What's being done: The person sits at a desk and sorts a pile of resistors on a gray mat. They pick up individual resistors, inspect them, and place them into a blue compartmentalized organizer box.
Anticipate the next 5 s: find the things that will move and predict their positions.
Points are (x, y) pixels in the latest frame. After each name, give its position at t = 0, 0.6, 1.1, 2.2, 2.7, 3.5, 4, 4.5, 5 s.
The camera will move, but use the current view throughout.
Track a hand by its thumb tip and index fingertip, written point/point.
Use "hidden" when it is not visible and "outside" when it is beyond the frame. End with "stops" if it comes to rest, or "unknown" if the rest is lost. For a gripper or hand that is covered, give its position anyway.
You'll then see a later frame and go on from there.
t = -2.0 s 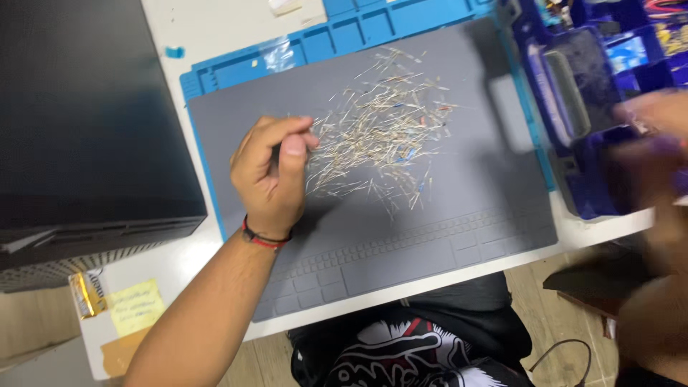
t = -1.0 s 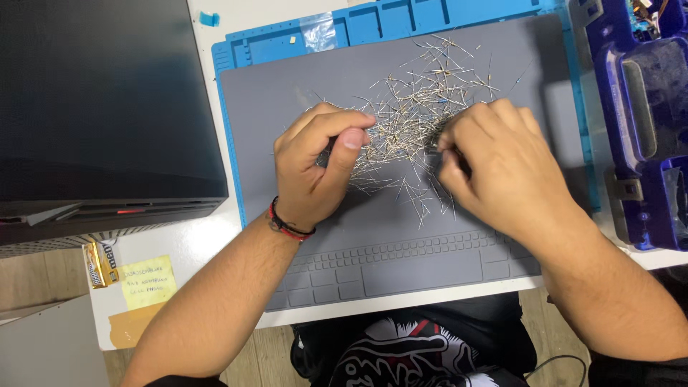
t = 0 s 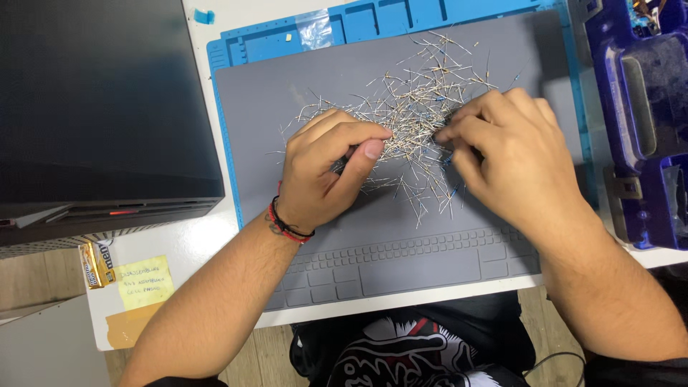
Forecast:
left hand: (375, 141)/(387, 139) (375, 141)/(389, 139) (377, 141)/(390, 138) (402, 159)/(409, 161) (409, 167)/(411, 166) (406, 168)/(411, 167) (398, 156)/(402, 154) (401, 158)/(404, 159) (393, 154)/(398, 158)
right hand: (457, 142)/(442, 141) (440, 146)/(436, 135) (446, 129)/(440, 126) (418, 161)/(430, 157) (420, 162)/(431, 159) (425, 161)/(426, 161) (431, 145)/(439, 146) (430, 147)/(438, 146) (445, 137)/(453, 144)

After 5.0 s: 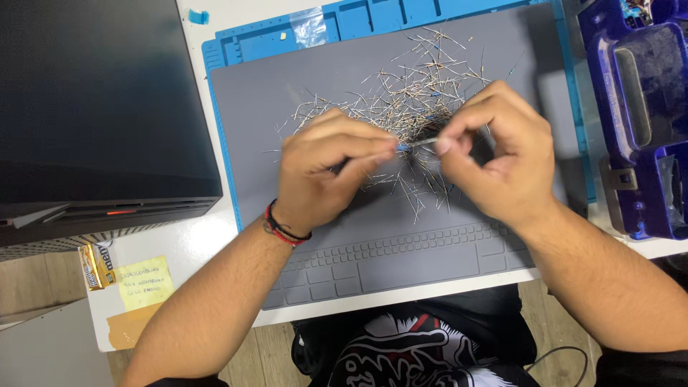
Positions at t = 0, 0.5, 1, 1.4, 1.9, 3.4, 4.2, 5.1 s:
small blue resistor: hidden hidden hidden (401, 133) (404, 136) (406, 149) (402, 148) (401, 150)
left hand: (387, 151)/(392, 156) (346, 116)/(332, 127) (348, 122)/(337, 131) (391, 140)/(387, 139) (394, 146)/(395, 142) (399, 150)/(405, 144) (392, 142)/(396, 145) (389, 141)/(394, 147)
right hand: (439, 134)/(446, 140) (408, 141)/(402, 128) (416, 129)/(415, 129) (423, 126)/(421, 125) (420, 128)/(416, 127) (406, 157)/(428, 145) (406, 150)/(413, 150) (403, 153)/(415, 153)

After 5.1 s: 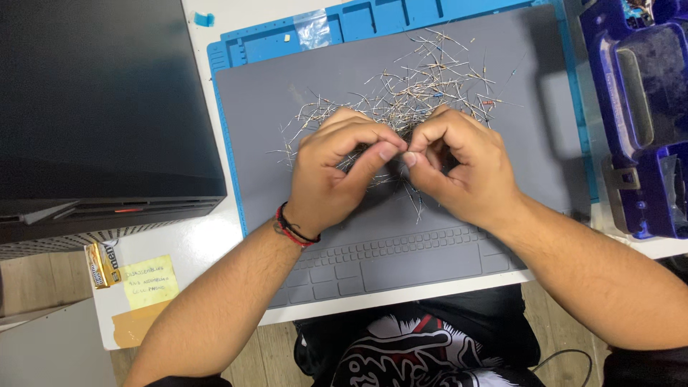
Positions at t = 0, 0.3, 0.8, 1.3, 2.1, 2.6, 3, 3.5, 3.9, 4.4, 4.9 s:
small blue resistor: (404, 152) (399, 149) (411, 156) (414, 162) hidden hidden (374, 114) (363, 130) (356, 141) (350, 153) (357, 168)
small blue resistor: hidden hidden hidden hidden hidden hidden (413, 130) (417, 126) (411, 134) (407, 143) (405, 148)
left hand: (393, 143)/(397, 148) (366, 120)/(373, 127) (402, 153)/(406, 154) (406, 158)/(412, 159) (323, 99)/(323, 104) (339, 103)/(339, 99) (374, 125)/(386, 97) (395, 141)/(400, 120) (377, 148)/(384, 131) (394, 145)/(396, 143) (390, 151)/(394, 148)
right hand: (406, 154)/(418, 155) (410, 151)/(423, 154) (406, 151)/(421, 157) (408, 154)/(426, 167) (397, 191)/(393, 186) (394, 190)/(391, 191) (427, 130)/(423, 132) (431, 123)/(427, 124) (426, 132)/(419, 133) (403, 148)/(411, 142) (407, 153)/(416, 155)

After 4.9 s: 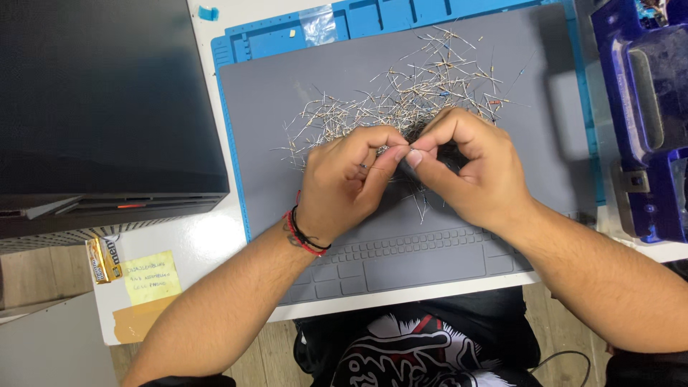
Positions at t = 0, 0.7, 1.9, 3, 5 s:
small blue resistor: (361, 167) (351, 156) hidden hidden hidden
left hand: (395, 150)/(399, 147) (389, 142)/(390, 143) (400, 139)/(405, 128) (400, 140)/(408, 133) (350, 118)/(372, 120)
right hand: (411, 153)/(421, 155) (410, 147)/(418, 145) (408, 142)/(416, 142) (403, 140)/(413, 139) unknown

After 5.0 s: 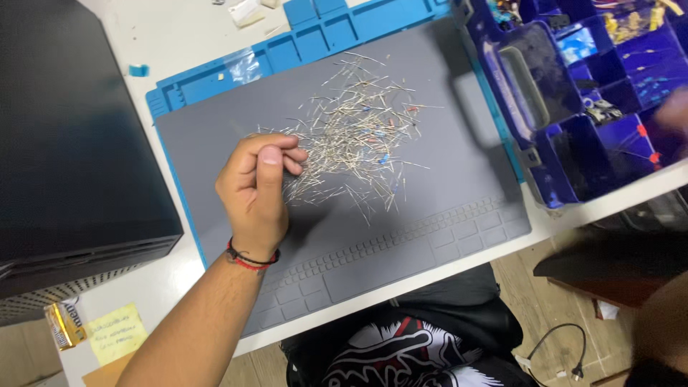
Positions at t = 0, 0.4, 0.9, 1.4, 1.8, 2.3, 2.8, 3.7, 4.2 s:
left hand: (270, 146)/(294, 144) (231, 154)/(280, 171) (227, 155)/(280, 171) (268, 140)/(283, 139) (302, 154)/(306, 154) (315, 156)/(306, 146) (304, 142)/(307, 139) (325, 155)/(308, 143) (301, 141)/(303, 147)

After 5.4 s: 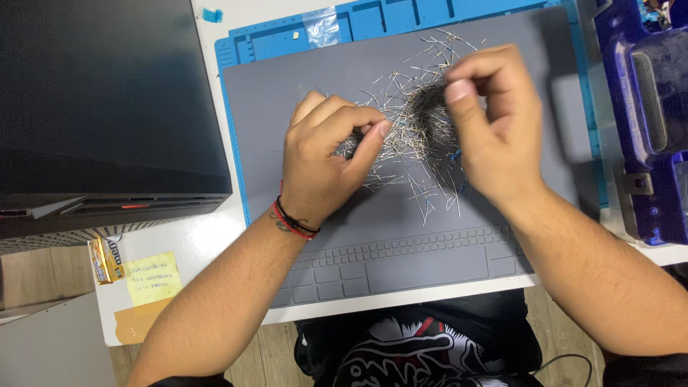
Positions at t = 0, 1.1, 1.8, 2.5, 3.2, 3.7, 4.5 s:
small beige resistor: (443, 82) (409, 124) (395, 124) (396, 128) (394, 141) (389, 139) (428, 141)
left hand: (382, 121)/(383, 130) (394, 132)/(394, 136) (388, 130)/(387, 122) (388, 131)/(386, 130) (386, 138)/(384, 141) (377, 134)/(375, 135) (388, 150)/(395, 158)
right hand: (455, 82)/(453, 80) (430, 108)/(429, 117) (392, 136)/(403, 118) (404, 125)/(415, 117) (397, 141)/(411, 125) (410, 144)/(418, 121) (452, 145)/(457, 142)

